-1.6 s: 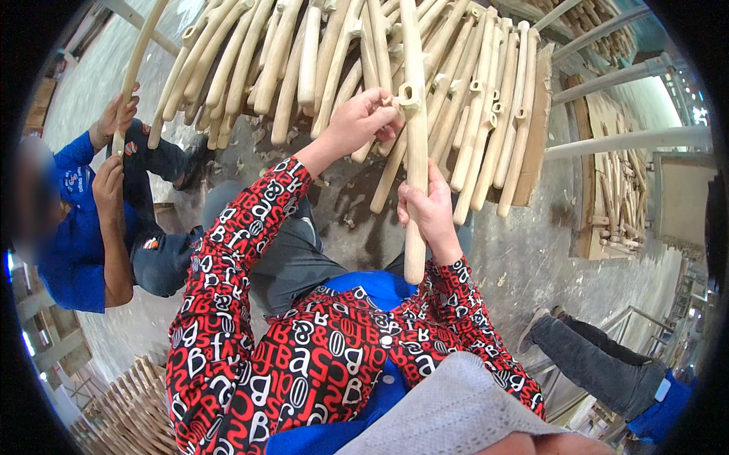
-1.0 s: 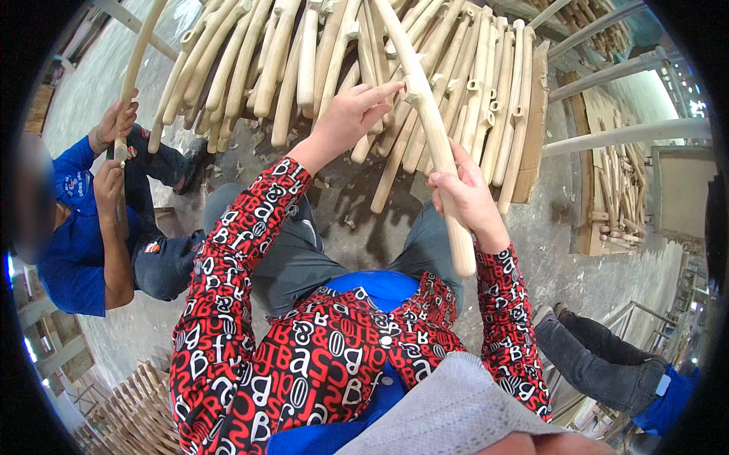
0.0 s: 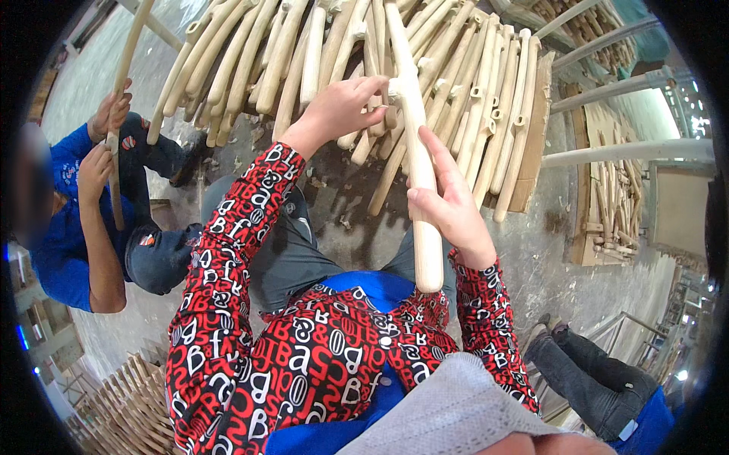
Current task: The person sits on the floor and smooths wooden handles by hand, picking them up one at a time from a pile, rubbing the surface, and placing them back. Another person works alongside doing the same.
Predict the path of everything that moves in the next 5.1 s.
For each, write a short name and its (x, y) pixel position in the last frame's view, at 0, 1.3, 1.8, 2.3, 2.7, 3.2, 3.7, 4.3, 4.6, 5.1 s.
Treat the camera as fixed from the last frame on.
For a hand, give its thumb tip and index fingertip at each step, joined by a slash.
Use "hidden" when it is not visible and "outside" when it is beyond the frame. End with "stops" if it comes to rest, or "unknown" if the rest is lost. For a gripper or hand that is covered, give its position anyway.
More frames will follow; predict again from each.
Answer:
pale wooden handle with mortise: (410, 93) (408, 121) (421, 143) (415, 142) (418, 147) (427, 149) (428, 150) (480, 132) (436, 132) (426, 133)
left hand: (386, 101)/(388, 86) (398, 109)/(396, 103) (411, 139)/(407, 121) (394, 116)/(387, 116) (408, 135)/(401, 129) (406, 135)/(425, 126) (418, 161)/(424, 163) (427, 127)/(441, 98) (427, 125)/(434, 111) (397, 131)/(398, 132)
right hand: (409, 195)/(421, 133) (406, 220)/(426, 161) (417, 241)/(437, 187) (418, 240)/(433, 187) (413, 238)/(431, 186) (441, 229)/(425, 193) (442, 227)/(414, 198) (478, 228)/(454, 189) (446, 228)/(417, 197) (430, 223)/(405, 196)

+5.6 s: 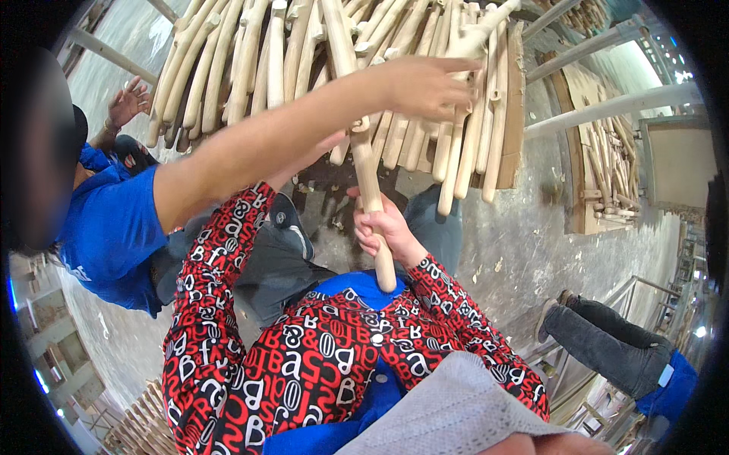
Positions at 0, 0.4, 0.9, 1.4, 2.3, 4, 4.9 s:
pale wooden handle with mortise: (359, 125) (410, 71) (503, 82) (500, 85) (500, 85) (500, 85) hidden
darker wooden handle with mortise: hidden hidden (440, 76) (440, 76) (444, 85) (377, 141) (367, 111)
small putty applicator: (339, 139) (354, 127) (373, 114) (385, 120) hidden hidden hidden
left hand: (432, 115)/(443, 115) (361, 128)/(357, 133) (370, 115)/(370, 120) (378, 126)/(381, 126) (351, 95)/(351, 111) (405, 108)/(406, 110) (356, 120)/(352, 111)
right hand: (365, 219)/(353, 193) (402, 153)/(413, 124) (490, 131)/(493, 111) (409, 153)/(431, 132) (427, 157)/(429, 152) (381, 200)/(386, 179) (378, 206)/(387, 178)

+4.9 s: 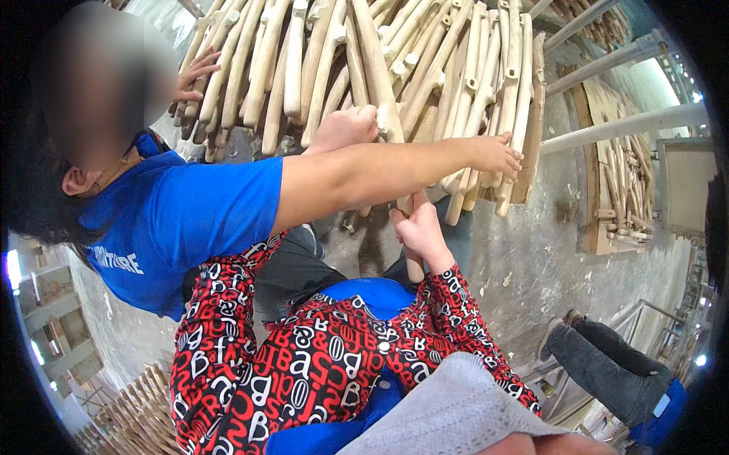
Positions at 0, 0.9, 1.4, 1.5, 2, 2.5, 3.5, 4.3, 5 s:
darker wooden handle with mortise: (387, 119) (397, 121) (385, 116) (386, 116) (395, 94) (372, 108) (372, 106) (362, 98) (364, 122)
small putty applicator: hidden (387, 123) (375, 109) (380, 110) (364, 123) (356, 110) hidden hidden (372, 100)
left hand: (374, 126)/(371, 117) (379, 121)/(383, 122) (374, 119)/(370, 116) (376, 125)/(374, 120) (372, 132)/(367, 124) (367, 107)/(357, 105) (359, 106)/(365, 97) (368, 118)/(372, 109) (370, 108)/(374, 93)
right hand: (394, 212)/(403, 185) (395, 209)/(410, 181) (394, 204)/(409, 176) (392, 204)/(405, 176) (398, 190)/(403, 168) (392, 202)/(395, 175) (400, 207)/(391, 180) (383, 198)/(384, 170) (411, 224)/(389, 201)

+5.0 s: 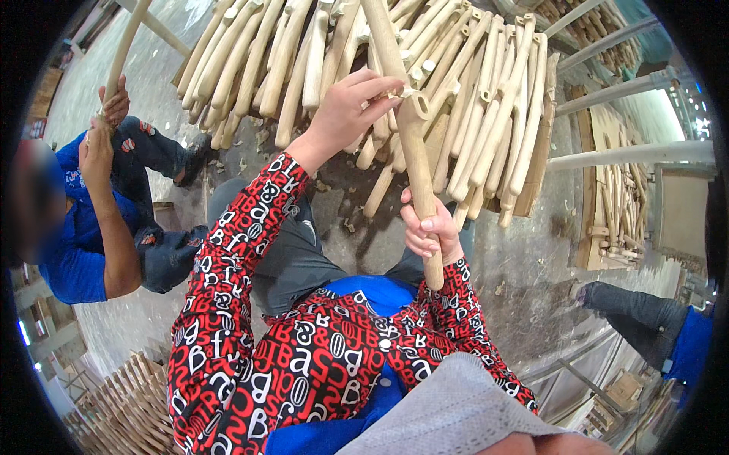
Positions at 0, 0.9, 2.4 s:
darker wooden handle with mortise: (408, 108) (402, 98) (541, 109)
small putty applicator: (399, 93) (380, 97) hidden
left hand: (395, 101)/(401, 86) (383, 90)/(388, 91) (376, 146)/(388, 138)
right hand: (426, 223)/(404, 198) (413, 196)/(429, 169) (524, 139)/(536, 124)

